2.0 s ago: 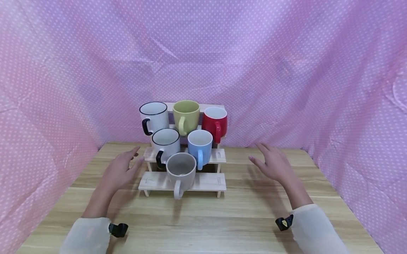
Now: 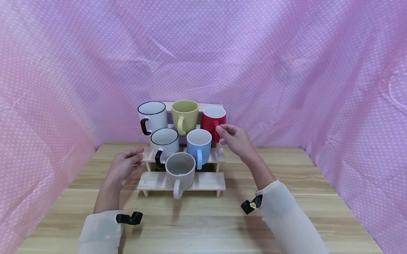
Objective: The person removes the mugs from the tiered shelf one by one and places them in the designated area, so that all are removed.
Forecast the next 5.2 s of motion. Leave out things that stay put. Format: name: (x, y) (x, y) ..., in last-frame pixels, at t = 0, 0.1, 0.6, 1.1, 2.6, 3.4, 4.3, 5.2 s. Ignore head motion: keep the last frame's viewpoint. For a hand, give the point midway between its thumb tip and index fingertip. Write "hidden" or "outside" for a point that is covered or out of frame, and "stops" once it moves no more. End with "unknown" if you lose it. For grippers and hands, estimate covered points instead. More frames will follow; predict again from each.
red mug: (214, 122) (214, 122) (213, 122) (214, 122) (243, 119) (264, 130) (273, 143) (276, 146)
right hand: (214, 129) (213, 129) (213, 128) (214, 127) (246, 126) (267, 136) (277, 149) (282, 151)

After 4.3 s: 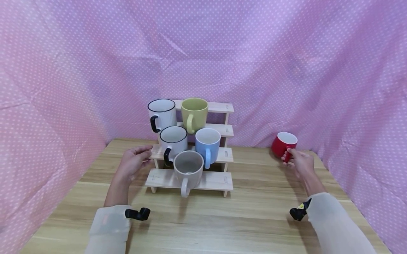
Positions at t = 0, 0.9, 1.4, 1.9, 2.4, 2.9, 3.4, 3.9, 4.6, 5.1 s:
right hand: (287, 150) (293, 154) (293, 154) (297, 145) (281, 130) (258, 120) (236, 115) (213, 121) (190, 129) (187, 128)

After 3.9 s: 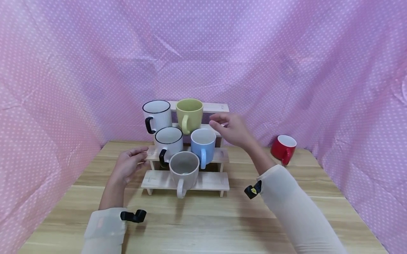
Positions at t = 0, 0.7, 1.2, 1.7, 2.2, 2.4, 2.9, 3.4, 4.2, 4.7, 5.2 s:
yellow-green mug: (189, 115) (189, 115) (189, 115) (189, 114) (189, 114) (190, 114) (189, 114) (189, 114) (197, 104) (215, 101) (237, 100)
right hand: (208, 121) (186, 130) (182, 128) (182, 126) (180, 123) (180, 123) (181, 122) (182, 121) (195, 113) (215, 110) (236, 109)

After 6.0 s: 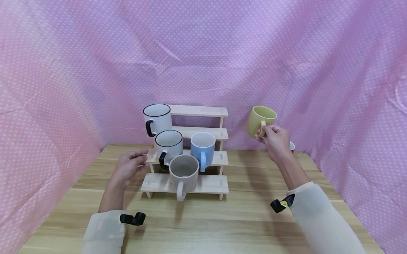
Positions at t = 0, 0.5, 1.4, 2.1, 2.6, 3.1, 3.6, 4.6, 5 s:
yellow-green mug: (261, 122) (265, 136) (261, 147) (263, 145) stops
right hand: (260, 129) (265, 142) (265, 153) (269, 152) (267, 154) (268, 154) (270, 154) (251, 120) (235, 112)

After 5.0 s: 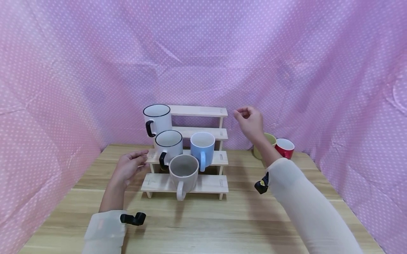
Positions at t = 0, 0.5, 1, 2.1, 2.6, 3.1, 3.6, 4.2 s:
right hand: (235, 112) (211, 114) (188, 117) (146, 129) (143, 131) (142, 131) (143, 129) (143, 125)

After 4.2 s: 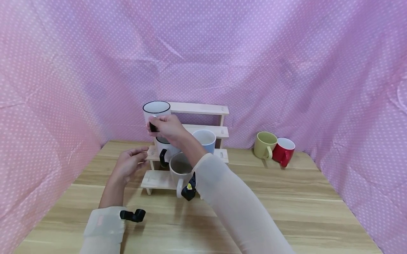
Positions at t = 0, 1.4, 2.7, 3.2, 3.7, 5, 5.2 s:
white mug with black rim and handle: (157, 116) (149, 110) (205, 98) (230, 95) (248, 101) (246, 137) (244, 140)
right hand: (144, 122) (153, 118) (209, 104) (234, 99) (251, 106) (248, 142) (247, 146)

